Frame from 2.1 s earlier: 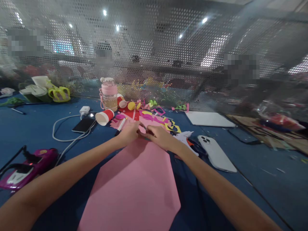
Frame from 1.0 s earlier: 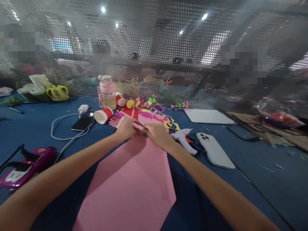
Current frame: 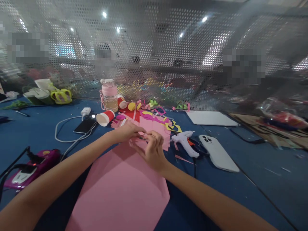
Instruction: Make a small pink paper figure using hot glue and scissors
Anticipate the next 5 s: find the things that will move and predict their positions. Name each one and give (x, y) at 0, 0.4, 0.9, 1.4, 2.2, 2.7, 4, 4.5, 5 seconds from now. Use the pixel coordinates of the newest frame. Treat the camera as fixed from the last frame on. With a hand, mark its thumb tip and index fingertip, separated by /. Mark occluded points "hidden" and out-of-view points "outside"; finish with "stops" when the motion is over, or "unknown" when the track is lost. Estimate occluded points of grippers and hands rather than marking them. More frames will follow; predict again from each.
large pink paper sheet: (123, 186) (121, 188) (121, 186) (120, 183) (120, 181) (121, 179) (119, 185) (120, 185) (122, 185)
left hand: (140, 135)/(144, 135) (140, 137)/(139, 138) (138, 134)/(138, 136) (140, 131)/(143, 131) (137, 128)/(140, 130) (139, 127)/(142, 128) (139, 135)/(137, 134) (137, 134)/(138, 134) (136, 136)/(137, 134)
right hand: (136, 143)/(143, 136) (134, 148)/(136, 145) (134, 149)/(138, 147) (138, 155)/(138, 155) (150, 128)/(156, 130) (151, 122)/(157, 136) (147, 127)/(151, 135) stops

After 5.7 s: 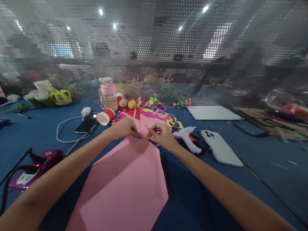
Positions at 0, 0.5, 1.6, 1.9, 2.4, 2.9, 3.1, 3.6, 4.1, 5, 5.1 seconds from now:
large pink paper sheet: (124, 183) (128, 183) (130, 182) (133, 183) (132, 184) (130, 185) (130, 185) (131, 184) (131, 184) (132, 186) (133, 186)
left hand: (136, 135)/(139, 136) (136, 135)/(137, 135) (140, 133)/(138, 135) (142, 136)/(138, 137) (143, 138)/(136, 137) (142, 142)/(137, 137) (142, 142)/(137, 137) (144, 138)/(139, 137) (143, 139)/(140, 137) (137, 140)/(141, 133) (137, 140)/(141, 133)
right hand: (145, 128)/(150, 134) (146, 127)/(150, 134) (148, 125)/(153, 133) (147, 126)/(151, 135) (145, 128)/(149, 135) (144, 130)/(149, 134) (144, 130)/(151, 133) (146, 127)/(154, 134) (146, 128)/(153, 135) (144, 134)/(143, 137) (143, 134)/(144, 137)

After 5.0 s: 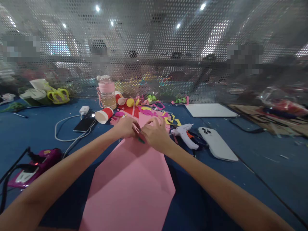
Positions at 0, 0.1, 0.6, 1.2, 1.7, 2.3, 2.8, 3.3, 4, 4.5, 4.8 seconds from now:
large pink paper sheet: (131, 182) (132, 183) (139, 182) (142, 182) (144, 184) (148, 184) (148, 184) (145, 179) (150, 172) stops
white hot glue gun: (183, 132) (183, 132) (183, 132) (183, 132) (183, 132) (183, 132) (183, 132) (183, 132) (183, 131) (183, 127) (200, 112)
left hand: (136, 138)/(140, 131) (136, 138)/(140, 131) (136, 136)/(141, 135) (138, 138)/(140, 135) (137, 140)/(141, 137) (141, 143)/(141, 138) (141, 145)/(141, 138) (139, 140)/(138, 136) (138, 134)/(134, 129) stops
right hand: (142, 132)/(142, 135) (142, 131)/(142, 135) (142, 131)/(144, 134) (140, 130)/(143, 135) (140, 131)/(144, 135) (141, 134)/(144, 138) (140, 135)/(145, 138) (145, 124)/(147, 125) (175, 137)/(184, 130) (184, 133)/(190, 129) (190, 114)/(197, 119)

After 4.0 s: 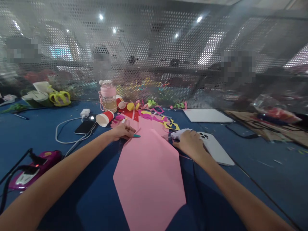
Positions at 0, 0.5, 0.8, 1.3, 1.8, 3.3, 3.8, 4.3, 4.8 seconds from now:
large pink paper sheet: (150, 176) (152, 176) (151, 175) (150, 176) (152, 177) (152, 178) (152, 178) (152, 177) (147, 169)
white hot glue gun: (182, 135) (182, 131) (198, 117) (160, 134) (156, 136) (157, 135) (156, 136) (160, 133) (184, 122)
left hand: (138, 138)/(135, 132) (138, 137)/(134, 131) (137, 137)/(134, 131) (138, 137)/(134, 132) (138, 136)/(134, 131) (138, 136)/(135, 131) (138, 136)/(135, 132) (137, 135)/(135, 131) (134, 132)/(131, 127)
right hand: (174, 141)/(183, 134) (183, 137)/(188, 133) (188, 119)/(195, 124) (158, 128)/(155, 139) (154, 131)/(152, 143) (153, 129)/(156, 144) (151, 133)/(155, 146) (156, 129)/(155, 140) (179, 125)/(182, 126)

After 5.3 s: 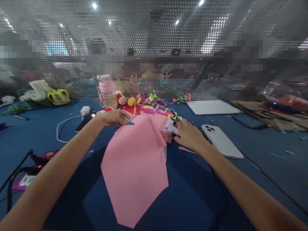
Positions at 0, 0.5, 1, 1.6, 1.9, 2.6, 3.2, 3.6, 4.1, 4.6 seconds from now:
white hot glue gun: (171, 129) (187, 132) stops
right hand: (177, 134)/(177, 128) (148, 111)/(147, 113) (129, 107)/(130, 110) (131, 112)/(128, 109) (131, 112)/(129, 110) (129, 117)/(129, 111) stops

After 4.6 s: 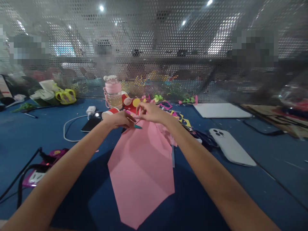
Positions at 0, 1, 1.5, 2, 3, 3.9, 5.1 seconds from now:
large pink paper sheet: (141, 167) (142, 167) (142, 167) (141, 165) (156, 159) (159, 160) (159, 161)
white hot glue gun: (196, 135) (196, 135) (196, 135) (196, 135) (175, 128) (154, 137) (152, 142)
left hand: (133, 127)/(136, 123) (136, 127)/(137, 121) (135, 128)/(136, 123) (134, 126)/(134, 122) (139, 128)/(136, 124) stops
right hand: (134, 118)/(137, 113) (135, 121)/(136, 116) (137, 120)/(137, 115) (170, 123)/(169, 109) (169, 128)/(166, 131) (146, 137)/(149, 145) (146, 143)/(150, 154)

